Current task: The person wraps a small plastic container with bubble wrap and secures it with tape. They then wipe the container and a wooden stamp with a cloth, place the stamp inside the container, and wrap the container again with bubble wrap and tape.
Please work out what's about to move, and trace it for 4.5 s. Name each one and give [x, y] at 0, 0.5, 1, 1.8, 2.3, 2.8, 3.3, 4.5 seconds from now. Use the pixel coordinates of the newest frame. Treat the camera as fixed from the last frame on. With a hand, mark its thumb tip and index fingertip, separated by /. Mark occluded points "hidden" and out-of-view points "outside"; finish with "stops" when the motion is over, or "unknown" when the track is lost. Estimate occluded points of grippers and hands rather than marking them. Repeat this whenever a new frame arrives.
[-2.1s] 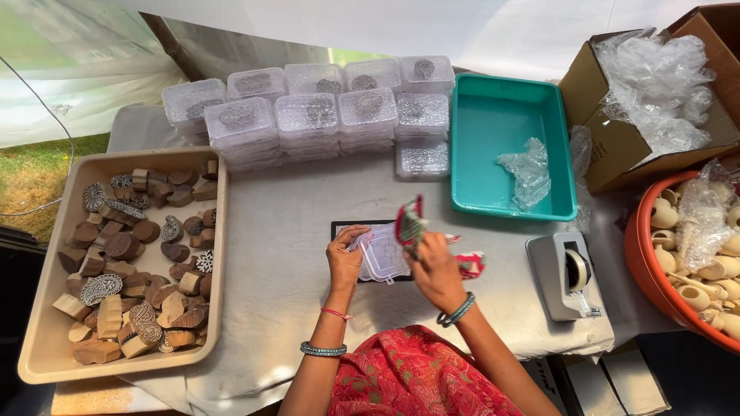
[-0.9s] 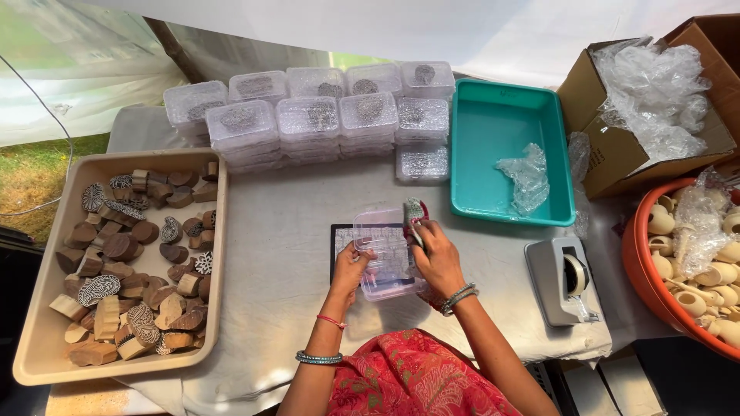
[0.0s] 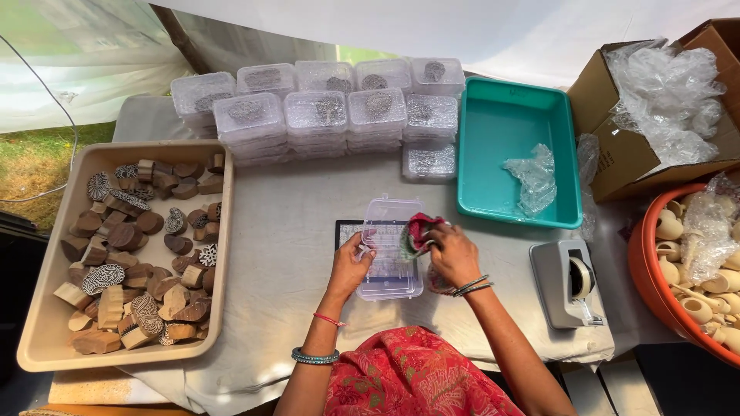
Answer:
clear hinged plastic container: [390, 254] [387, 248] [421, 233] [379, 249] [375, 242] [365, 238] stops
red and green patterned cloth: [424, 237] [409, 247] [456, 254] [487, 259] stops
carved paisley wooden stamp: [176, 220] [176, 220] [176, 220] [176, 220] [176, 220] [176, 220] [176, 220] [141, 257]
left hand: [373, 252]/[375, 234] [373, 231]/[376, 230] [397, 234]/[397, 225] [351, 226]/[358, 228] [362, 265]/[345, 244] [354, 273]/[340, 246] [308, 266]/[299, 251] [170, 254]/[144, 255]
right hand: [435, 244]/[428, 233] [392, 264]/[388, 248] [405, 264]/[397, 250] [414, 244]/[417, 243] [398, 247]/[404, 247] [405, 248]/[411, 238] [468, 259]/[479, 245] [481, 265]/[494, 251]

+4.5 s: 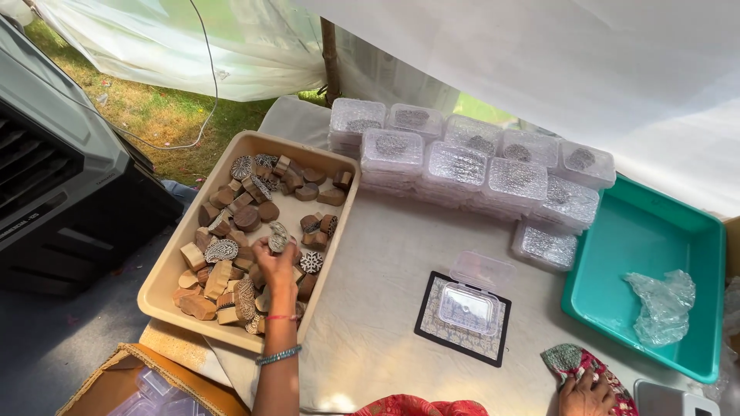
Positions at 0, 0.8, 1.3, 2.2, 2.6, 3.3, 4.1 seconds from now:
red and green patterned cloth: [587, 374] [565, 358] [570, 332] [548, 361] [561, 363] [544, 339] [522, 340]
carved paisley wooden stamp: [277, 239] [521, 346] [533, 346] [527, 357] [537, 338] [523, 333] [501, 311]
left hand: [298, 245]/[277, 238] [514, 327]/[527, 320] [533, 332]/[549, 329] [531, 322]/[535, 349] [533, 331]/[537, 327] [518, 308]/[512, 311] [508, 312]/[507, 302]
right hand: [569, 375]/[590, 367] [572, 356]/[580, 354] [573, 359]/[584, 344] [556, 343]/[546, 341] [564, 351]/[560, 351] [525, 346]/[541, 321] [519, 338]/[528, 332]

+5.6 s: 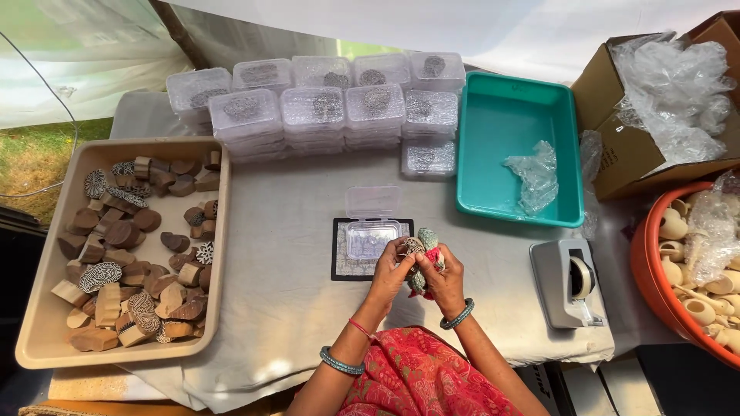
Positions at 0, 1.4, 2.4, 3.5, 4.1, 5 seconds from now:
red and green patterned cloth: [425, 259] [419, 236] [436, 235] [446, 253] [482, 234] [488, 251]
carved paisley wooden stamp: [409, 248] [405, 251] [416, 252] [399, 237] [392, 245] [381, 243]
left hand: [414, 253]/[413, 242] [406, 247]/[407, 241] [420, 263]/[415, 242] [398, 240]/[390, 229] [393, 258]/[387, 243] [369, 273]/[357, 251]
right hand: [420, 255]/[421, 249] [425, 260]/[427, 236] [439, 264]/[433, 233] [436, 260]/[442, 244] [459, 243]/[478, 221] [385, 241]/[390, 239]

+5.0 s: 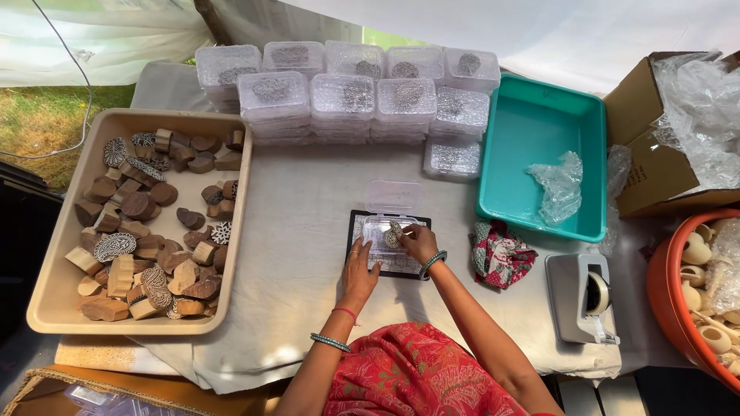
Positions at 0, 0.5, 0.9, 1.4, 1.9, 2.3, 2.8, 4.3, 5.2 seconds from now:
bubble wrap sheet: [557, 187] [557, 187] [557, 187] [557, 187] [557, 187] [557, 187] [557, 187] [557, 187] [562, 173]
left hand: [380, 263]/[370, 240] [375, 270]/[371, 242] [373, 270]/[370, 242] [373, 272]/[371, 241] [367, 235]/[360, 217] [376, 249]/[375, 229] [378, 255]/[374, 230] [388, 261]/[380, 229] [387, 277]/[392, 243]
right hand: [398, 233]/[402, 231] [399, 230]/[404, 221] [390, 239]/[398, 219] [417, 200]/[429, 176] [414, 245]/[415, 237] [414, 251]/[416, 237] [407, 260]/[412, 213] [408, 268]/[427, 229] [549, 196]/[554, 197]

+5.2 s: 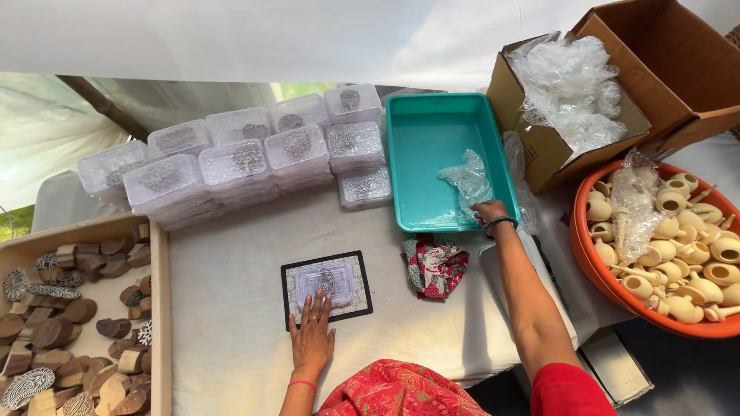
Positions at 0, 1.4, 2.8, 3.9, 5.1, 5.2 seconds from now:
bubble wrap sheet: [468, 183] [298, 326] [303, 326] [329, 281] [310, 296] [309, 301]
left hand: [332, 331]/[328, 294] [275, 321]/[289, 319] [284, 317]/[291, 313] [321, 297]/[327, 301] [264, 323]/[263, 320] [271, 330]/[257, 323]
right hand: [470, 204]/[475, 203] [348, 289]/[349, 287] [329, 290]/[329, 275] [375, 259]/[370, 259] [340, 324]/[335, 322] [341, 336]/[337, 337]

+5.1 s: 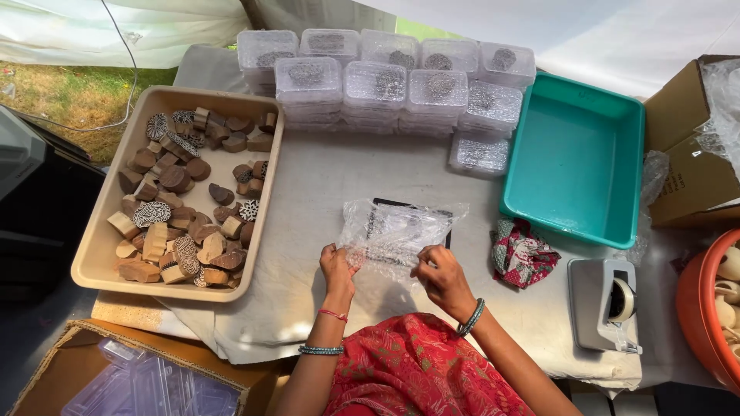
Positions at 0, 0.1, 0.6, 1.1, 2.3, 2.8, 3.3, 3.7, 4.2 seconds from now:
bubble wrap sheet: [399, 237] [395, 241] [400, 253] [391, 245] [395, 262] [403, 238] [402, 241] [408, 245] [409, 239]
left hand: [343, 248]/[341, 245] [346, 256]/[334, 246] [366, 246]/[352, 222] [341, 242]/[343, 242] [338, 219]/[347, 225] [353, 205]/[358, 217] [350, 206]/[343, 192] [408, 262]/[405, 227] [379, 275]/[379, 250]
right hand: [423, 271]/[420, 268] [420, 282]/[417, 282] [412, 265]/[413, 261] [376, 214]/[377, 207] [438, 225]/[442, 224] [417, 235]/[428, 208] [413, 262]/[442, 224] [436, 225]/[446, 209] [426, 204]/[428, 202]

